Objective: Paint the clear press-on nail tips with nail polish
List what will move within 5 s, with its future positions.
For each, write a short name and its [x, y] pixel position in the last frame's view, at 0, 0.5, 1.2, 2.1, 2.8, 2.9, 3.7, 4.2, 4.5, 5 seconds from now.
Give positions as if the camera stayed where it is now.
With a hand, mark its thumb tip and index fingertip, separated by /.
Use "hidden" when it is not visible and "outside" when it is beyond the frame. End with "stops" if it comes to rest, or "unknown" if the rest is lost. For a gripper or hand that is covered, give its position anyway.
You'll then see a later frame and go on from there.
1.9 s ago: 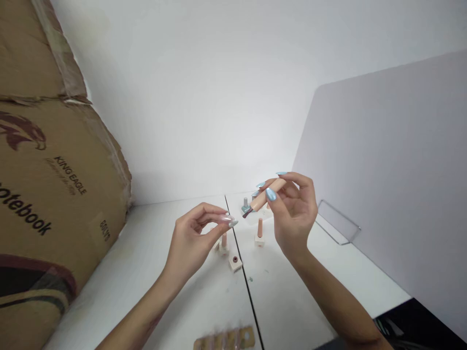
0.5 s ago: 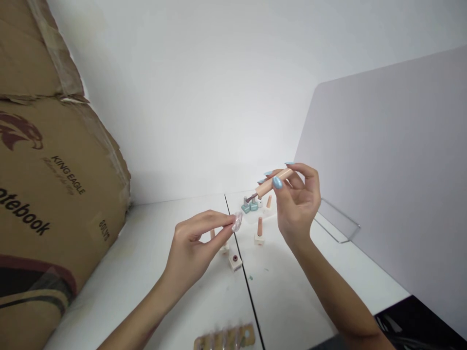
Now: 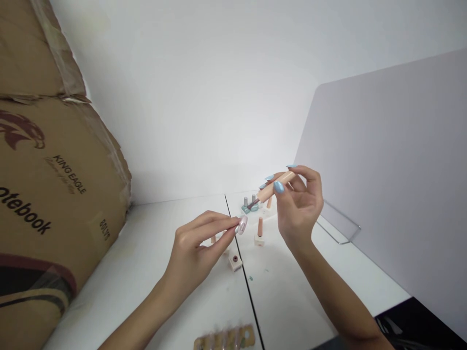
nail polish brush with peach cap: [273, 188] [274, 184] [271, 188] [255, 197] [269, 188] [269, 188] [268, 193] [256, 205] [267, 190] [269, 190]
clear press-on nail tip on a small metal holder: [242, 225] [239, 224] [224, 217] [226, 217] [226, 219] [223, 217] [225, 214] [232, 216] [233, 218] [232, 221]
left hand: [231, 230]/[244, 223] [231, 229]/[241, 223] [230, 219]/[229, 216] [236, 225]/[224, 231] [229, 221]/[230, 225] [228, 219]/[231, 221] [228, 216]/[227, 212] [233, 218]/[235, 213] [231, 220]/[233, 215] [225, 221]/[231, 216]
right hand: [274, 185]/[290, 173] [276, 181]/[292, 171] [273, 185]/[289, 173] [258, 196]/[276, 184] [273, 187]/[290, 176] [274, 186]/[289, 176] [271, 190]/[288, 178] [256, 204]/[277, 192] [272, 187]/[286, 177] [272, 190]/[291, 180]

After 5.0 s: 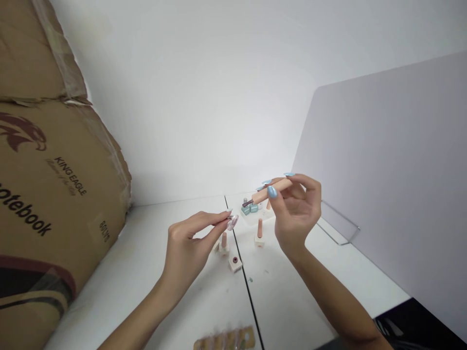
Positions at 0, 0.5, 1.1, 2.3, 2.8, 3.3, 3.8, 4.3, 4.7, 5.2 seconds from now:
nail polish brush with peach cap: [268, 193] [266, 192] [268, 193] [254, 208] [257, 206] [261, 205] [262, 204] [269, 198] stops
right hand: [271, 192]/[290, 183] [268, 192]/[287, 184] [271, 192]/[289, 181] [258, 204]/[274, 192] [259, 203]/[277, 191] [261, 203]/[279, 190] [264, 201]/[282, 189] [271, 194]/[289, 182] [267, 195]/[286, 184] [270, 193]/[288, 183]

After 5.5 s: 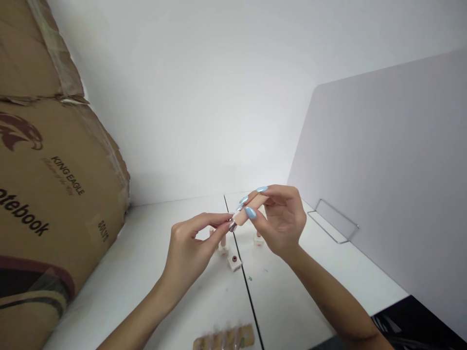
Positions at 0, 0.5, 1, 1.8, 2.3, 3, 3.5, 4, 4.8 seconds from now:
nail polish brush with peach cap: [249, 209] [251, 210] [249, 210] [258, 195] [259, 194] [260, 202] [263, 192] [262, 195] [257, 203]
clear press-on nail tip on a small metal holder: [233, 223] [232, 223] [233, 222] [229, 224] [229, 224] [231, 224] [227, 225] [223, 218] [224, 223]
left hand: [229, 222]/[233, 221] [228, 224]/[232, 222] [228, 224]/[233, 222] [230, 224]/[232, 225] [231, 225]/[233, 225] [229, 225]/[233, 224] [227, 225]/[230, 224] [225, 223]/[228, 220] [220, 223]/[215, 226]
right hand: [251, 209]/[264, 197] [250, 212]/[265, 200] [251, 210]/[265, 199] [262, 194]/[277, 182] [264, 192]/[279, 181] [261, 200]/[280, 190] [268, 189]/[283, 180] [267, 192]/[282, 181] [261, 198]/[276, 187]

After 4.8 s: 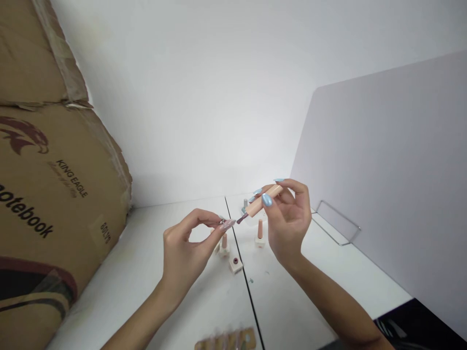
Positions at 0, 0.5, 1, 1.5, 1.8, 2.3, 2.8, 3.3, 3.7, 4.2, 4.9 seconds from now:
nail polish brush with peach cap: [260, 203] [262, 195] [260, 194] [258, 194] [253, 208] [257, 205] [259, 201] [260, 199] [260, 190] [258, 194] [264, 196]
left hand: [224, 223]/[219, 227] [223, 226]/[218, 230] [223, 225]/[218, 233] [224, 225]/[215, 236] [226, 222]/[217, 232] [227, 223]/[216, 234] [226, 223]/[216, 234] [223, 224]/[214, 233] [224, 225]/[215, 234] [227, 227]/[218, 236] [228, 221]/[232, 217]
right hand: [264, 198]/[279, 187] [267, 192]/[279, 183] [265, 190]/[277, 181] [264, 192]/[275, 183] [256, 206]/[273, 194] [261, 202]/[278, 192] [263, 198]/[279, 187] [266, 196]/[279, 185] [266, 188]/[278, 180] [262, 191]/[276, 182] [269, 192]/[283, 184]

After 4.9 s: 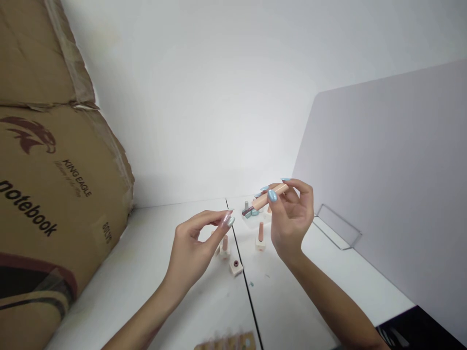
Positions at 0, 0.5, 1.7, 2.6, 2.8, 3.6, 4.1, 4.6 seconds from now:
nail polish brush with peach cap: [266, 197] [254, 209] [256, 208] [258, 210] [256, 206] [261, 204] [267, 200] [264, 201]
clear press-on nail tip on a small metal holder: [228, 218] [230, 219] [235, 222] stops
left hand: [230, 222]/[234, 218] [234, 222]/[236, 213] [234, 223]/[237, 224] [231, 224]/[236, 224] [232, 225]/[238, 224] [228, 226]/[235, 225] [231, 225]/[234, 226] [234, 226]/[236, 228]
right hand: [271, 194]/[285, 185] [255, 209]/[273, 197] [260, 206]/[275, 196] [263, 204]/[281, 194] [258, 204]/[274, 193] [264, 200]/[280, 190] [271, 196]/[286, 186] [268, 197]/[281, 188]

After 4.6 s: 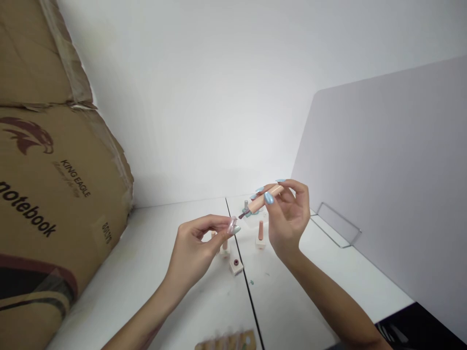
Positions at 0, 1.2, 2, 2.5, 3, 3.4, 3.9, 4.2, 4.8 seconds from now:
nail polish brush with peach cap: [263, 200] [256, 213] [265, 196] [265, 195] [265, 197] [260, 198] [259, 200] [269, 195] [267, 204]
left hand: [233, 226]/[235, 228] [236, 225]/[239, 227] [234, 226]/[236, 227] [233, 227]/[236, 229] [235, 227]/[236, 228] [235, 227]/[236, 230] [235, 227]/[238, 231] [228, 225]/[234, 224] [229, 223]/[228, 220]
right hand: [266, 196]/[280, 187] [258, 211]/[274, 200] [270, 195]/[286, 185] [270, 193]/[285, 186] [269, 195]/[285, 187] [265, 196]/[280, 186] [262, 198]/[276, 188] [272, 192]/[288, 184] [271, 199]/[288, 189]

